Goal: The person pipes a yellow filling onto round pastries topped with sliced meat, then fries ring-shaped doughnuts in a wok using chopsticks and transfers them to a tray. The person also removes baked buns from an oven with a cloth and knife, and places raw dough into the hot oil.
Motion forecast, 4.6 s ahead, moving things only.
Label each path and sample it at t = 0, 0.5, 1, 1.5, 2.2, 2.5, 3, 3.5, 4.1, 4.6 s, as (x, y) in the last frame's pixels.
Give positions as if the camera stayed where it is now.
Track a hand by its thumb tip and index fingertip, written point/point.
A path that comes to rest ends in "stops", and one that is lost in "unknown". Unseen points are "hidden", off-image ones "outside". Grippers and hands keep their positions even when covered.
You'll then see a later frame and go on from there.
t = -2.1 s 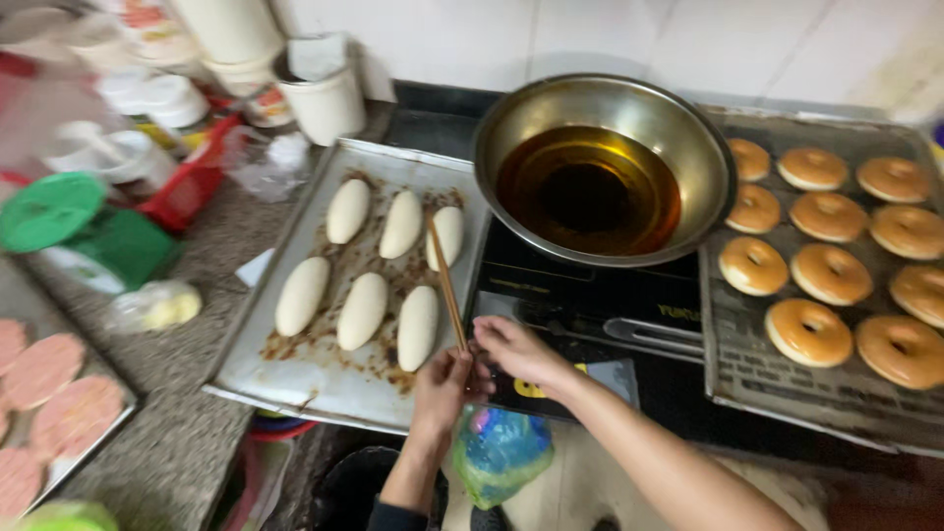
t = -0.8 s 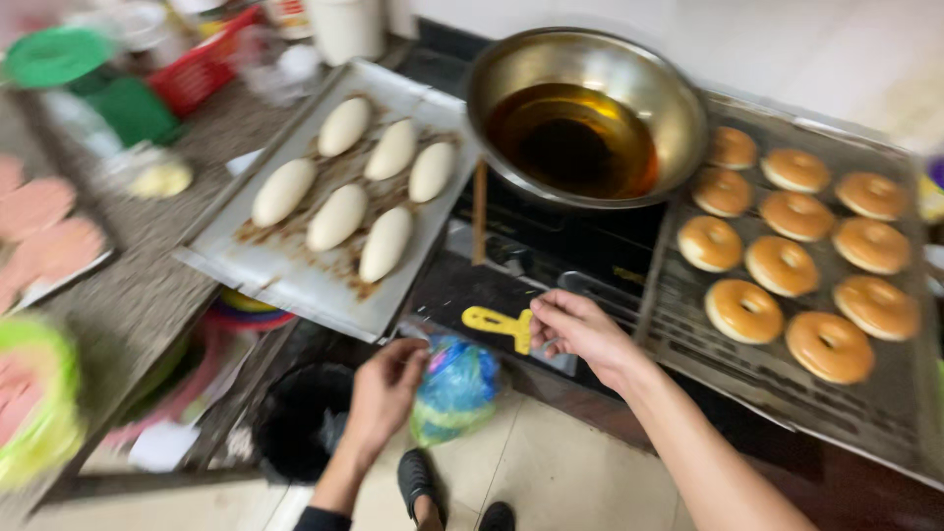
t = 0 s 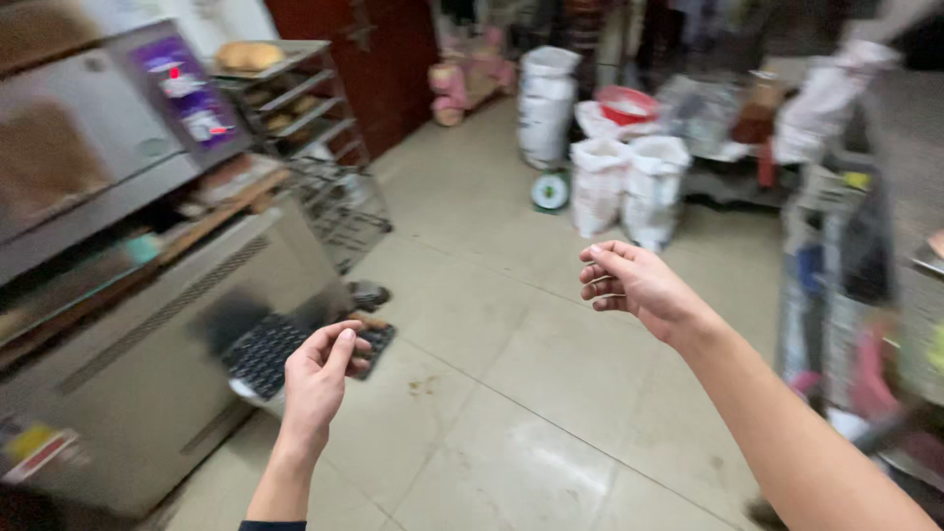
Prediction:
blue-grey pot holder: hidden hidden outside outside outside outside outside outside outside (2, 351)
steel oven door: (74, 148) (74, 148) (74, 148) (74, 148) (74, 148) (74, 148) (74, 148) outside outside (30, 245)
left hand: (348, 330)/(360, 324) outside outside outside outside outside outside outside outside outside
right hand: (596, 251)/(588, 261) (213, 180)/(217, 190) outside outside outside outside outside (1, 129)/(29, 157) outside outside

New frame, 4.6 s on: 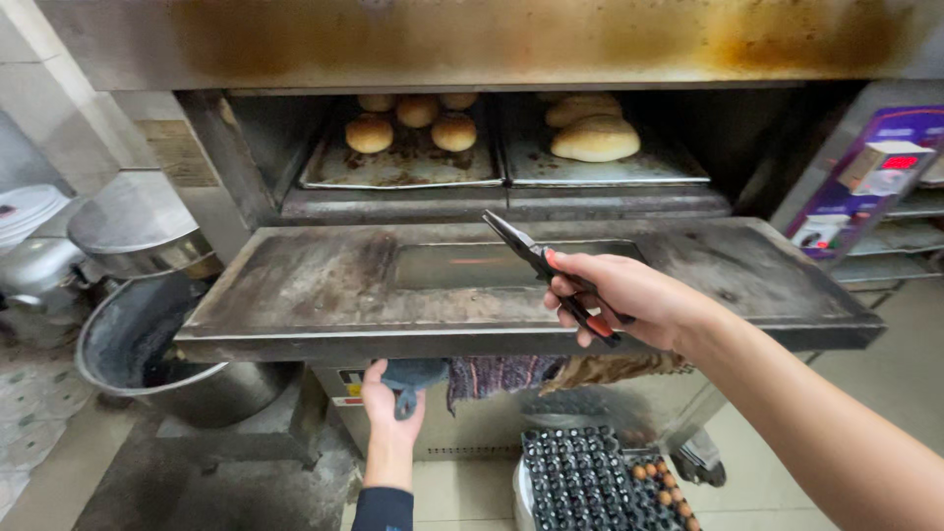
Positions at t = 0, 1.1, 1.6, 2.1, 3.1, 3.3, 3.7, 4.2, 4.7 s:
red and black pliers: (549, 273) (437, 195) (432, 261) (489, 403) (572, 272) (568, 299) (712, 513) outside outside
blue-grey pot holder: (413, 375) (218, 267) (246, 357) (405, 414) (315, 493) outside outside (220, 369) (299, 482)
steel oven door: (516, 288) (550, 321) stops
baking tray of round buns: (407, 148) (386, 141) (358, 174) (383, 255) (353, 344) (338, 370) (374, 451) (515, 441) (500, 382)
left hand: (382, 361)/(393, 351) (181, 275)/(208, 261) (217, 374)/(236, 353) (364, 414)/(386, 387) (323, 498)/(308, 484) outside/(263, 528) outside (213, 359)/(220, 375) (261, 494)/(285, 472)
right hand: (555, 255)/(570, 295) (442, 190)/(453, 204) (439, 256)/(465, 272) (470, 374)/(503, 417) (536, 256)/(571, 271) (539, 277)/(579, 294) (660, 435)/(727, 476) (733, 497)/outside (532, 443)/(567, 496)

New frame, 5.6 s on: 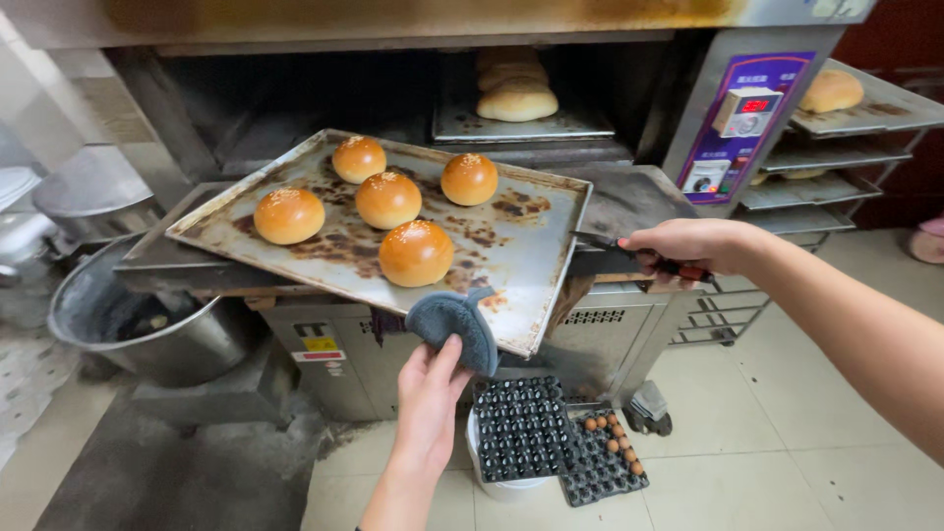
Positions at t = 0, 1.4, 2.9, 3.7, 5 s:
red and black pliers: (637, 252) (314, 319) (454, 152) (562, 153) (613, 313)
blue-grey pot holder: (453, 329) outside (269, 139) (399, 149) (528, 326)
baking tray of round buns: (395, 229) (281, 201) (344, 113) stops
baking tray of oval loaves: (519, 103) (519, 103) (519, 103) (518, 105) (514, 194)
left hand: (454, 341)/(462, 330) outside (258, 146)/(269, 131) (390, 150)/(396, 139) (525, 338)/(518, 318)
right hand: (623, 243)/(662, 259) (312, 297)/(320, 322) (452, 139)/(461, 154) (554, 144)/(566, 152) (596, 293)/(620, 337)

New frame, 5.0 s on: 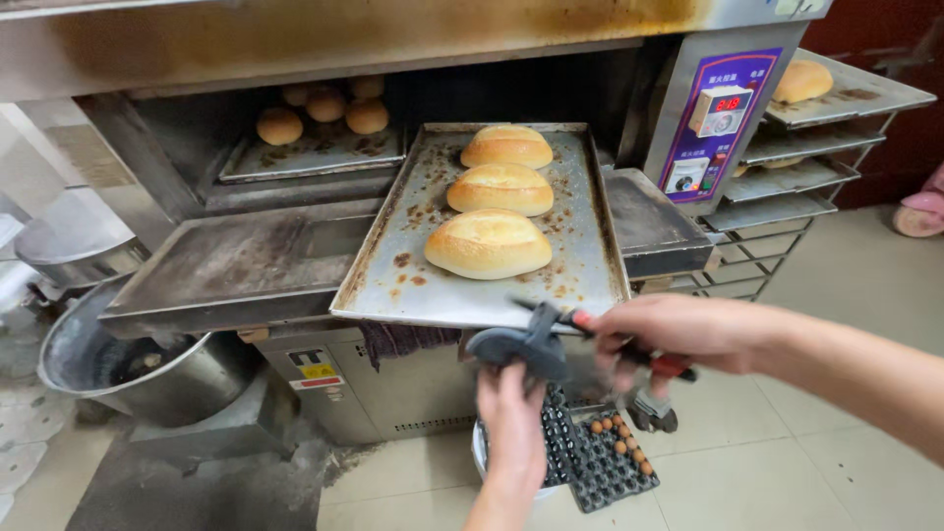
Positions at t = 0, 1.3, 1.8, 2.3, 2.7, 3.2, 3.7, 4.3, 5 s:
red and black pliers: (602, 335) (684, 276) (603, 333) (726, 239) (716, 229) (836, 289) (940, 455) (654, 333) (545, 167)
blue-grey pot holder: (519, 348) (313, 368) (326, 380) (532, 310) (527, 320) (563, 369) (517, 339) (340, 348) (386, 189)
baking tray of oval loaves: (494, 218) (490, 248) (490, 239) (480, 238) (485, 248) (562, 273) (631, 287) (543, 218) (491, 122)
left hand: (517, 362)/(509, 341) (303, 368)/(308, 376) (323, 395)/(324, 393) (538, 319)/(523, 307) (535, 314)/(521, 311) (568, 364)/(566, 363) (515, 338)/(521, 341) (331, 352)/(339, 337) (380, 185)/(385, 181)
right hand: (583, 316)/(610, 359) (665, 264)/(699, 285) (580, 317)/(618, 340) (712, 228)/(748, 260) (699, 218)/(734, 231) (811, 275)/(863, 302) (917, 425)/outside (643, 309)/(665, 336) (538, 155)/(550, 161)

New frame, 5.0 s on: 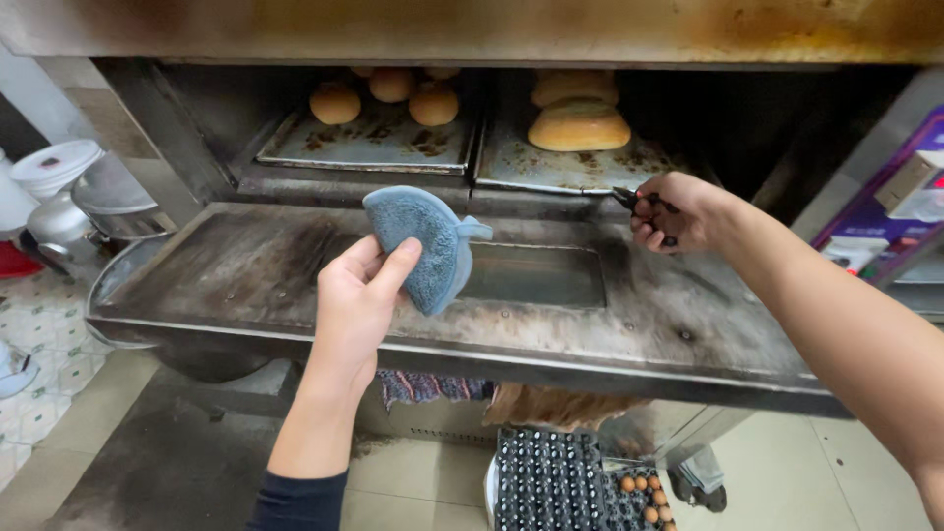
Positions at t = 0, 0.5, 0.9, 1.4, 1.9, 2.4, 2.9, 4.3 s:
red and black pliers: (643, 212) (627, 202) (441, 213) (433, 274) (492, 352) (551, 239) (543, 53) outside
blue-grey pot holder: (420, 246) (323, 236) (205, 389) (340, 370) (354, 357) (321, 204) (330, 126) outside
steel oven door: (494, 288) (494, 288) (494, 288) (480, 281) (446, 281) (431, 201) (444, 164) (339, 90)
left hand: (411, 243)/(422, 232) (303, 249)/(307, 236) (196, 415)/(202, 385) (337, 376)/(345, 364) (322, 340)/(341, 313) (282, 209)/(298, 181) (286, 132)/(309, 106) outside
right hand: (637, 195)/(652, 207) (619, 179)/(633, 198) (450, 221)/(458, 261) (441, 285)/(442, 326) (500, 360)/(500, 413) (558, 274)/(541, 307) (548, 90)/(542, 137) outside

